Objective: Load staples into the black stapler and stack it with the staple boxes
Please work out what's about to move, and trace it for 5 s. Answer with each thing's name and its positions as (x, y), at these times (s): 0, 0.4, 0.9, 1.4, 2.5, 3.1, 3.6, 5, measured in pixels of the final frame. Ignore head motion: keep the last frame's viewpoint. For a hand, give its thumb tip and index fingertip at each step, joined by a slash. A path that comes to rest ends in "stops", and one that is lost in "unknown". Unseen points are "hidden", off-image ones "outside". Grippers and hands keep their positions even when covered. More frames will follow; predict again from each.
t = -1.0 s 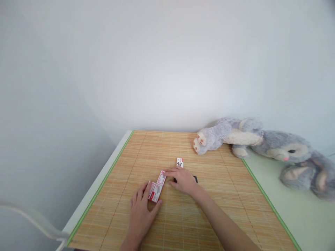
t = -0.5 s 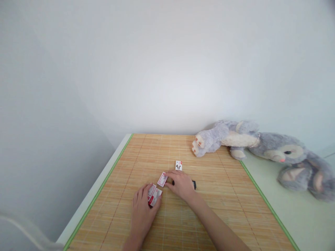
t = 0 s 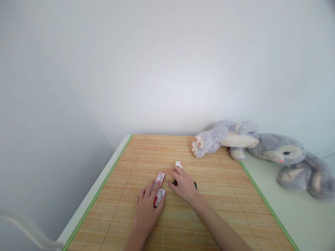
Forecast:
black stapler: (186, 185) (186, 185) (186, 185) (184, 181) (181, 185) (149, 181) stops
gray and red staple box: (160, 197) (158, 195) (157, 194) (156, 192) (145, 187) (143, 187) (142, 186) (140, 186)
red-bordered white staple box: (160, 178) (157, 178) (154, 177) (149, 174) (135, 172) (137, 172) (138, 171) hidden
small white box with black picture: (178, 165) (178, 165) (160, 179) (155, 177) (147, 172) (145, 172) stops
left hand: (161, 195)/(161, 181) (159, 194)/(159, 180) (159, 193)/(156, 180) (158, 192)/(158, 177) (143, 181)/(143, 171) (138, 177)/(140, 173) (138, 176)/(141, 170) (139, 173)/(142, 164)
right hand: (170, 183)/(166, 171) (178, 181)/(179, 160) (161, 184)/(158, 177) (187, 187)/(183, 175) (178, 192)/(180, 182) (150, 197)/(152, 179) stops

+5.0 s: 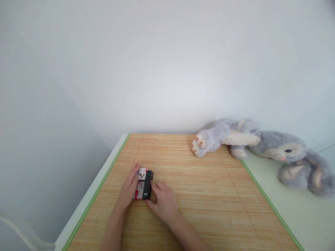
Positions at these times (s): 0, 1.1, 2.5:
left hand: (139, 176)/(141, 166) (182, 218)/(186, 200) (182, 205)/(185, 188)
right hand: (148, 202)/(150, 182) (195, 210)/(198, 190) (197, 206)/(198, 189)

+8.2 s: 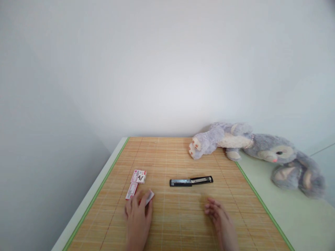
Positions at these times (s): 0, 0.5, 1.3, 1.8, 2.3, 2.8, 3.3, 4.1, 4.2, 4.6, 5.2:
black stapler: (191, 181) (191, 181) (191, 181) (191, 181) (191, 181) (192, 185) (193, 187) (193, 188) (192, 187) (180, 187) (193, 185)
gray and red staple box: (149, 197) (190, 203) (182, 204) (192, 203) (189, 203) (188, 203) (188, 203) (188, 203) (188, 203) (188, 203) (188, 195)
left hand: (150, 202)/(151, 192) (188, 212)/(188, 198) (181, 210)/(181, 200) (181, 212)/(181, 198) (181, 205)/(182, 196) (177, 191)/(177, 183) (178, 194)/(177, 185) (177, 193)/(177, 185) (177, 193)/(177, 185) (177, 193)/(177, 186) (179, 213)/(199, 204)
right hand: (213, 204)/(208, 200) (196, 200)/(197, 211) (186, 203)/(184, 206) (199, 205)/(197, 198) (190, 209)/(186, 200) (185, 190)/(182, 189) (182, 189)/(180, 187) (212, 190)/(208, 186) (206, 189)/(203, 184) (180, 191)/(179, 187) (191, 182)/(195, 184)

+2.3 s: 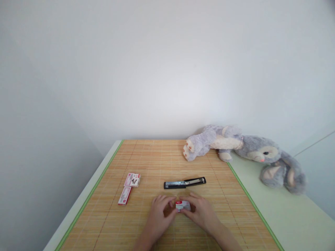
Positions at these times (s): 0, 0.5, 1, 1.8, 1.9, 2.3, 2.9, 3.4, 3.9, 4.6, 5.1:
black stapler: (185, 183) (186, 187) (187, 189) (187, 190) (185, 189) (174, 190) (187, 187) (182, 194) stops
gray and red staple box: (183, 206) (182, 205) (182, 205) (182, 205) (182, 205) (182, 205) (182, 197) (173, 198) (173, 198) hidden hidden
red-bordered white staple box: (125, 195) (125, 195) (125, 195) (125, 195) (125, 195) (125, 195) (125, 195) (125, 195) (125, 195) (172, 198) (174, 197)
left hand: (175, 207)/(176, 198) (171, 194)/(171, 186) (172, 196)/(171, 188) (171, 195)/(171, 188) (171, 195)/(171, 188) (171, 196)/(171, 188) (173, 215)/(193, 205) (169, 208)/(173, 186) (129, 195)/(123, 187) (171, 207)/(168, 184) (166, 197)/(166, 179)
right hand: (183, 212)/(180, 203) (179, 193)/(176, 191) (176, 191)/(174, 189) (205, 191)/(201, 187) (198, 190)/(196, 186) (174, 193)/(173, 189) (185, 184)/(189, 186) (182, 190)/(183, 196) (184, 189)/(182, 194) stops

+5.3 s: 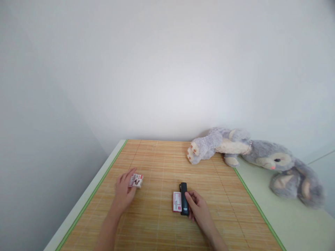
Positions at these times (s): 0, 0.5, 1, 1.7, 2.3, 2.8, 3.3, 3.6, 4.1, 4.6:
black stapler: (184, 199) (184, 198) (184, 198) (184, 198) (184, 198) (200, 198) (228, 196) stops
red-bordered white staple box: (132, 180) (141, 192) (178, 200) (178, 200) (177, 203) (193, 201) (223, 197) (224, 200) stops
small white box with black picture: (138, 181) (138, 181) (138, 181) (165, 182) (176, 188) (191, 188) (218, 185) stops
left hand: (136, 186)/(140, 171) (139, 202)/(142, 184) (173, 213)/(182, 192) (163, 177)/(164, 177) (170, 186)/(170, 180) (194, 199)/(186, 185) (223, 196)/(213, 181) (215, 198)/(213, 181) (214, 204)/(217, 189) (193, 200)/(197, 190)
right hand: (187, 193)/(185, 200) (187, 193)/(185, 199) (187, 193)/(185, 198) (180, 214)/(187, 188) (181, 216)/(190, 189) (199, 215)/(199, 190) (226, 211)/(227, 188) (226, 211)/(228, 189) (226, 210)/(226, 190) (226, 212)/(232, 189)

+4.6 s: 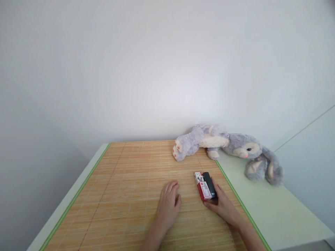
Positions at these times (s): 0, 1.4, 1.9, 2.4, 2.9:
left hand: (177, 196)/(181, 186) (147, 237)/(151, 215) unknown
right hand: (208, 201)/(212, 179) (178, 219)/(177, 199) (181, 221)/(178, 203) (179, 216)/(177, 199) (179, 216)/(177, 199)

